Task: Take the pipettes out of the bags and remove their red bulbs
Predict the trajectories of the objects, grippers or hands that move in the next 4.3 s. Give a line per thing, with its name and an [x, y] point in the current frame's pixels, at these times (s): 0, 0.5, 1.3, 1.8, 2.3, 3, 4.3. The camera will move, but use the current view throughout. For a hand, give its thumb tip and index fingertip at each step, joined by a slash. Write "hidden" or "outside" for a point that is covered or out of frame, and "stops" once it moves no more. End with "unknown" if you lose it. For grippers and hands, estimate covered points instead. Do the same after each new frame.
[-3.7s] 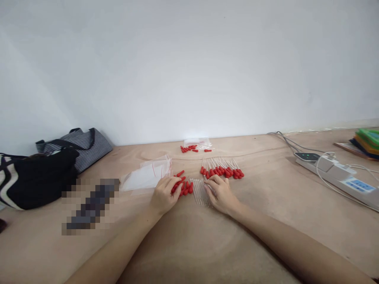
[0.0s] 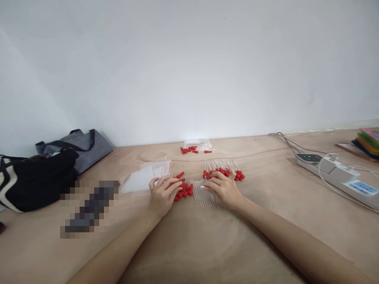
red rubber bulb: [181, 184] [169, 183] hidden hidden hidden hidden hidden
glass pipette: hidden hidden hidden hidden [226, 167] [202, 189] [204, 199]
left hand: [178, 185]/[182, 185] [174, 180]/[171, 177] [212, 232]/[223, 208] [216, 236]/[230, 218] [223, 220]/[233, 205] [201, 185]/[208, 193] [194, 197]/[194, 203]
right hand: [207, 186]/[206, 187] [200, 182]/[199, 182] [221, 176]/[215, 174] [220, 173]/[215, 172] [227, 169]/[221, 166] [207, 200]/[201, 199] [204, 199]/[208, 202]

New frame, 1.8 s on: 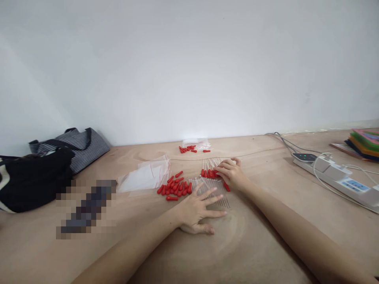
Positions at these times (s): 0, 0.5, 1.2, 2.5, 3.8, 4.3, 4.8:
glass pipette: hidden [224, 166] [201, 187] [202, 197] [224, 182] hidden hidden
red rubber bulb: hidden hidden hidden [194, 197] [178, 175] hidden hidden
glass pipette: hidden hidden hidden hidden hidden [202, 167] [194, 161]
red rubber bulb: hidden hidden hidden hidden hidden [201, 172] [189, 161]
left hand: [215, 233]/[229, 216] [222, 218]/[232, 203] [200, 184]/[207, 191] [193, 195]/[193, 201] [183, 173]/[182, 176] [201, 169]/[197, 170] [191, 165]/[190, 167]
right hand: [218, 172]/[214, 171] [225, 168]/[220, 165] [206, 198]/[200, 198] [203, 197]/[207, 200] [227, 174]/[225, 176] [225, 174]/[223, 177] [221, 176]/[218, 175]

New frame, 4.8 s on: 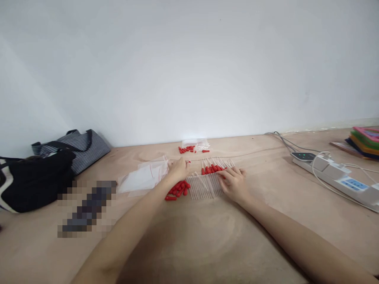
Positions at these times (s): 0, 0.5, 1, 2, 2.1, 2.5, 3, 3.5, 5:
glass pipette: [193, 162] [201, 192] [202, 194] [205, 180] [204, 180] hidden hidden hidden hidden
red rubber bulb: [188, 162] [192, 194] [194, 195] [174, 180] [175, 182] hidden hidden hidden hidden
glass pipette: hidden hidden hidden hidden hidden [203, 166] [206, 166] [199, 193] [213, 178]
red rubber bulb: hidden hidden hidden hidden hidden hidden hidden [190, 197] [164, 179]
left hand: [190, 165]/[189, 167] [194, 195]/[194, 193] [191, 193]/[195, 195] [178, 180]/[176, 181] [180, 180]/[178, 180] [190, 172]/[186, 175] [211, 167]/[204, 172] [190, 196]/[189, 197] [168, 178]/[169, 176]
right hand: [220, 176]/[217, 175] [203, 191]/[197, 192] [201, 192]/[203, 196] [206, 179]/[205, 179] [206, 178]/[206, 178] [225, 172]/[225, 175] [226, 172]/[226, 174] [204, 192]/[200, 190] [215, 173]/[213, 177]

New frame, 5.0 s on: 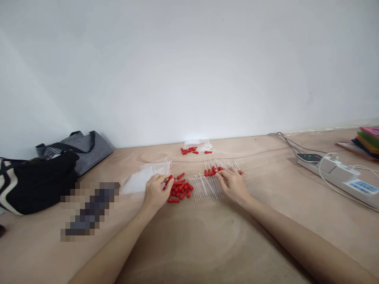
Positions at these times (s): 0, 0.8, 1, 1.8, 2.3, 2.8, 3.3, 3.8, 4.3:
red rubber bulb: [168, 180] [159, 182] hidden hidden hidden hidden hidden hidden hidden
glass pipette: [206, 167] [206, 167] [206, 167] [208, 167] [204, 190] [208, 197] [208, 200] [217, 189] [221, 182]
red rubber bulb: hidden hidden [206, 173] [208, 172] [195, 190] [200, 198] [200, 200] [180, 185] [168, 181]
left hand: [172, 179]/[172, 177] [166, 180]/[162, 183] [167, 176]/[165, 178] [209, 167]/[203, 167] [194, 190]/[194, 191] [198, 197]/[200, 195] [194, 197]/[199, 196] [178, 187]/[186, 186] [172, 180]/[168, 180]
right hand: [219, 174]/[217, 179] [216, 175]/[217, 176] [224, 174]/[225, 176] [227, 175]/[227, 179] [210, 194]/[208, 186] [212, 195]/[204, 195] [207, 198]/[207, 198] [216, 188]/[216, 194] [221, 176]/[220, 178]

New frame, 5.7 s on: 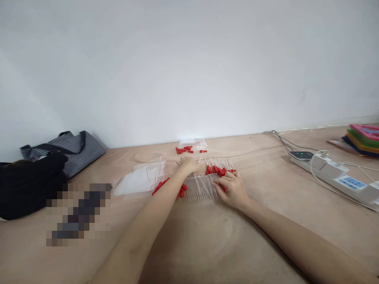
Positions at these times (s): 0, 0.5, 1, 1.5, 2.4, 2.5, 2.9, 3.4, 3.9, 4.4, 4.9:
glass pipette: hidden [196, 188] [199, 193] [198, 197] [219, 176] [218, 179] [216, 180] hidden hidden hidden hidden
red rubber bulb: hidden [188, 190] [192, 194] [192, 197] [161, 185] [162, 190] [164, 190] hidden hidden hidden hidden
glass pipette: hidden hidden hidden hidden hidden hidden [208, 165] [208, 164] [198, 168] [199, 194] [199, 199]
red rubber bulb: hidden hidden hidden hidden hidden hidden hidden [210, 167] [191, 173] [191, 195] [192, 200]
right hand: [215, 184]/[214, 186] [202, 192]/[197, 187] [205, 193]/[195, 192] [201, 195]/[199, 195] [219, 174]/[218, 179] [217, 175]/[217, 180] [216, 173]/[216, 178] [215, 184]/[216, 188] [211, 185]/[209, 182] [204, 192]/[195, 192] [202, 197]/[198, 199]

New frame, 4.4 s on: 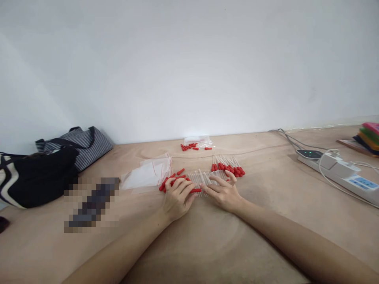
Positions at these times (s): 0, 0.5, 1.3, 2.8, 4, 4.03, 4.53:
glass pipette: [205, 189] [205, 194] [225, 171] hidden hidden hidden hidden
red rubber bulb: [197, 190] [197, 195] [171, 182] hidden hidden hidden hidden
glass pipette: hidden hidden hidden [219, 164] [209, 191] stops
left hand: [196, 192]/[197, 188] [190, 192]/[199, 192] [176, 184]/[174, 182] [181, 198]/[179, 187] [199, 193]/[203, 189] [200, 194]/[203, 190] [191, 190]/[197, 190]
right hand: [210, 188]/[200, 188] [207, 193]/[203, 194] [222, 169]/[219, 173] [219, 163]/[222, 166] [212, 189]/[203, 190] [212, 190]/[203, 190] [210, 193]/[210, 196]

